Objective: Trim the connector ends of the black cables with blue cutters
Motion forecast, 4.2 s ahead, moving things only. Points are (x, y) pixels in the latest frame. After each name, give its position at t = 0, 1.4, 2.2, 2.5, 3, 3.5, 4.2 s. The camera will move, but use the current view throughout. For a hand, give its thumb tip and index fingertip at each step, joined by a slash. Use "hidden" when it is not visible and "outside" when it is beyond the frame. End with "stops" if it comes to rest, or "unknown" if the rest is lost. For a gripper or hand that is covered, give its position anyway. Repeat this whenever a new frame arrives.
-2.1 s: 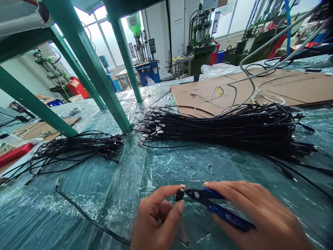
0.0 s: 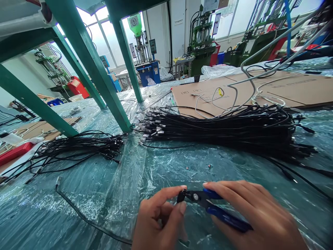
black cable with connectors: (123, 240) (123, 239) (123, 239) (123, 239) (123, 238) (119, 246) (118, 246)
left hand: (188, 200)/(187, 190) (182, 200)/(185, 189) (182, 200)/(185, 190) (180, 200)/(184, 190) (181, 200)/(185, 190) (188, 197)/(186, 190) (189, 197)/(187, 189)

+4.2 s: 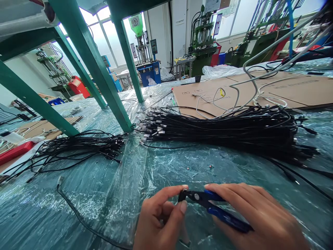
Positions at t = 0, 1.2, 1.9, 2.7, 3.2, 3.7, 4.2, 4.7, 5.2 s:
blue-handled cutters: (212, 208) (214, 208) (216, 207) (214, 207) (214, 207) (221, 205) (215, 205) stops
black cable with connectors: (120, 246) (119, 245) (119, 245) (114, 245) (113, 245) (115, 245) (105, 244) (100, 244) (99, 244)
left hand: (191, 197)/(188, 189) (190, 195)/(188, 189) (189, 197)/(188, 187) (187, 193)/(190, 189) (187, 194)/(191, 189) (187, 193)/(186, 192) (183, 188)/(192, 197) (186, 191)/(198, 202) (186, 193)/(198, 200)

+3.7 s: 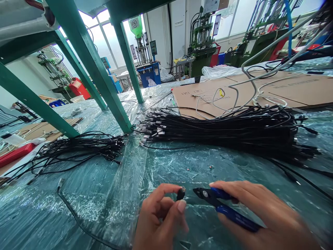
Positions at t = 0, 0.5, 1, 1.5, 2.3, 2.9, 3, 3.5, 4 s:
blue-handled cutters: (221, 206) (215, 206) (213, 208) (214, 208) (216, 209) (215, 207) (215, 207) (215, 208) (218, 204)
black cable with connectors: (114, 247) (105, 246) (99, 246) (99, 247) (98, 248) (96, 247) (96, 247) (97, 249) outside
left hand: (187, 194)/(186, 193) (182, 190)/(192, 199) (185, 193)/(198, 203) (185, 194)/(198, 201) (187, 194)/(194, 196) (184, 192)/(191, 196) (184, 192)/(189, 195) (183, 192)/(186, 195) (181, 190)/(195, 206)
right hand: (225, 200)/(214, 189) (223, 198)/(212, 187) (224, 199)/(211, 190) (224, 200)/(212, 191) (218, 198)/(210, 190) (221, 196)/(210, 186) (220, 196)/(209, 187) (219, 197)/(210, 190) (224, 200)/(213, 188)

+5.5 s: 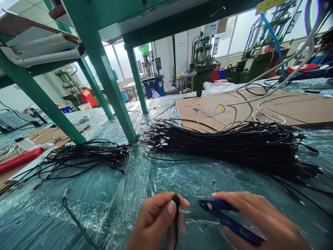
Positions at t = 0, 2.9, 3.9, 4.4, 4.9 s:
black cable with connectors: hidden hidden (184, 53) (139, 138) (83, 241)
left hand: (177, 198)/(190, 207) (214, 145)/(214, 138) (196, 70)/(197, 61) unknown

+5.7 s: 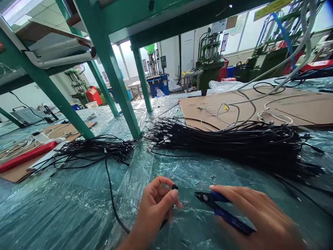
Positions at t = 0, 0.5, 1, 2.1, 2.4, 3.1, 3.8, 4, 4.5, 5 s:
blue-handled cutters: (219, 209) (217, 212) (215, 216) (215, 214) (214, 214) (212, 216) stops
left hand: (177, 184)/(173, 187) (179, 190)/(174, 193) (177, 187)/(181, 195) (181, 193)/(185, 200) (179, 194)/(185, 202) (181, 196)/(184, 205) (183, 197)/(184, 204) (183, 197)/(183, 203) (184, 198)/(186, 205) (185, 195)/(188, 203)

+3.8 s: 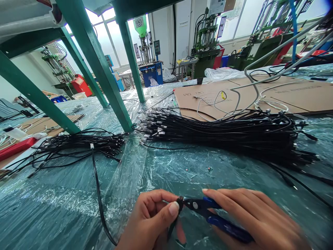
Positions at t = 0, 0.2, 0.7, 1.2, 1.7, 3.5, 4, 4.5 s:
left hand: (179, 199)/(180, 203) (179, 199)/(179, 203) (180, 201)/(183, 206) (182, 198)/(185, 204) (182, 201)/(184, 204) (184, 200)/(188, 202) stops

